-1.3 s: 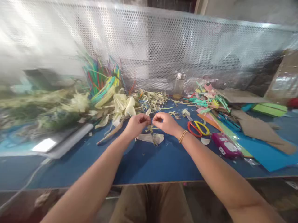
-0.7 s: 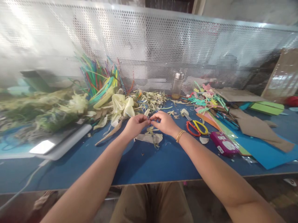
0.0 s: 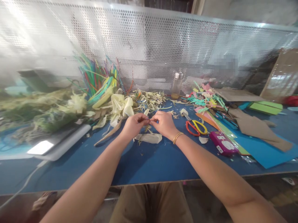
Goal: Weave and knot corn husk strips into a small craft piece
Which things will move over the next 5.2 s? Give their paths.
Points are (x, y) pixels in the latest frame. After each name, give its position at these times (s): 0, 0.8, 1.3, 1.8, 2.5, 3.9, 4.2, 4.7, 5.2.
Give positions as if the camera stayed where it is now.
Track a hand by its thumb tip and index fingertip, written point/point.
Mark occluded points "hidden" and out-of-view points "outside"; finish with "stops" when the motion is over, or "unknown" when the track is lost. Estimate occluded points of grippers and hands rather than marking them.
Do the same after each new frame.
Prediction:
small woven corn husk piece: (148, 123) (149, 123) (149, 122) (149, 124) (151, 125) (154, 125) (154, 125) (149, 121) (148, 120)
left hand: (150, 122)/(148, 122) (150, 123)/(151, 124) (150, 123)/(151, 121) (152, 121)/(150, 124) (150, 125)/(150, 122) (154, 125)/(150, 114) (155, 126)/(152, 119) (150, 120)/(148, 120) (152, 119)/(147, 122)
right hand: (150, 122)/(151, 124) (153, 122)/(154, 124) (152, 122)/(152, 123) (152, 122)/(152, 123) (151, 122)/(152, 124) (156, 115)/(157, 116) (154, 116)/(156, 117) (155, 116)/(154, 116) (151, 121)/(153, 122)

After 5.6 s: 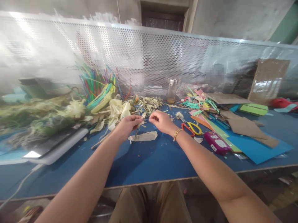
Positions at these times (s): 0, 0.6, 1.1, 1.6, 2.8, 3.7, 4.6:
red and yellow handled scissors: (190, 126) (190, 126) (187, 127) (185, 129) (154, 148) (152, 146) (157, 123)
right hand: (150, 120)/(151, 122) (159, 122)/(160, 120) (191, 131)/(190, 127) (181, 131)/(183, 129) (151, 148)/(148, 148) (147, 144)/(146, 147) (146, 125)/(156, 117)

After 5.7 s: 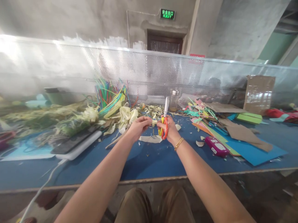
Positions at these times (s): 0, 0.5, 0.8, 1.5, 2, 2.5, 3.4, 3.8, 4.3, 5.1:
small woven corn husk piece: (154, 123) (154, 123) (155, 124) (155, 123) (141, 113) (144, 115) (139, 112) (138, 114) stops
red and yellow handled scissors: (165, 121) (164, 122) (164, 122) (165, 122) (160, 128) (159, 130) (159, 127) (158, 128) (154, 133) (155, 133)
left hand: (153, 122)/(151, 121) (156, 125)/(154, 122) (157, 125)/(153, 124) (156, 124)/(152, 123) (143, 114)/(139, 115) (147, 116)/(143, 117) (143, 115)/(138, 114) (143, 115)/(138, 114) (141, 118)/(140, 115) (143, 119)/(141, 116)
right hand: (157, 123)/(162, 117) (157, 122)/(162, 117) (157, 123)/(162, 116) (157, 122)/(162, 116) (155, 123)/(156, 127) (153, 123)/(154, 130) (155, 121)/(155, 128) (157, 123)/(153, 129) (151, 128)/(149, 135) (151, 127)/(150, 135)

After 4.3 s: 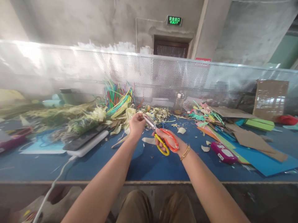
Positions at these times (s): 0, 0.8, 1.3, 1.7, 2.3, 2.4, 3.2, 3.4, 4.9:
small woven corn husk piece: (143, 116) (144, 117) (144, 116) (144, 114) (151, 117) (151, 117) (155, 123) stops
red and yellow handled scissors: (161, 135) (161, 135) (164, 129) (168, 128) (191, 136) (192, 136) (196, 137) stops
left hand: (147, 120)/(146, 116) (149, 121)/(147, 117) (149, 117)/(144, 114) (148, 116)/(144, 116) (155, 122)/(150, 119) (155, 121)/(150, 119) (156, 123)/(153, 123) (156, 124)/(153, 126) (157, 124)/(153, 127)
right hand: (156, 130)/(154, 137) (157, 129)/(155, 137) (163, 124)/(159, 130) (163, 123)/(164, 126) (192, 134)/(194, 133) (191, 134)/(194, 134) (155, 125)/(155, 128) (156, 126)/(156, 130) (155, 126)/(155, 127)

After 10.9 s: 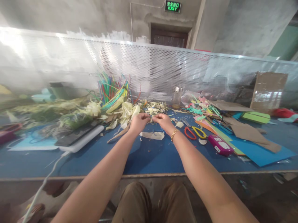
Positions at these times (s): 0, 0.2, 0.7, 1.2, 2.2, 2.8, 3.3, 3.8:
left hand: (150, 120)/(149, 118) (151, 121)/(151, 121) (154, 126)/(152, 127) (156, 122)/(154, 123) (155, 120)/(153, 121) (155, 121)/(152, 123) (152, 116)/(149, 119) unknown

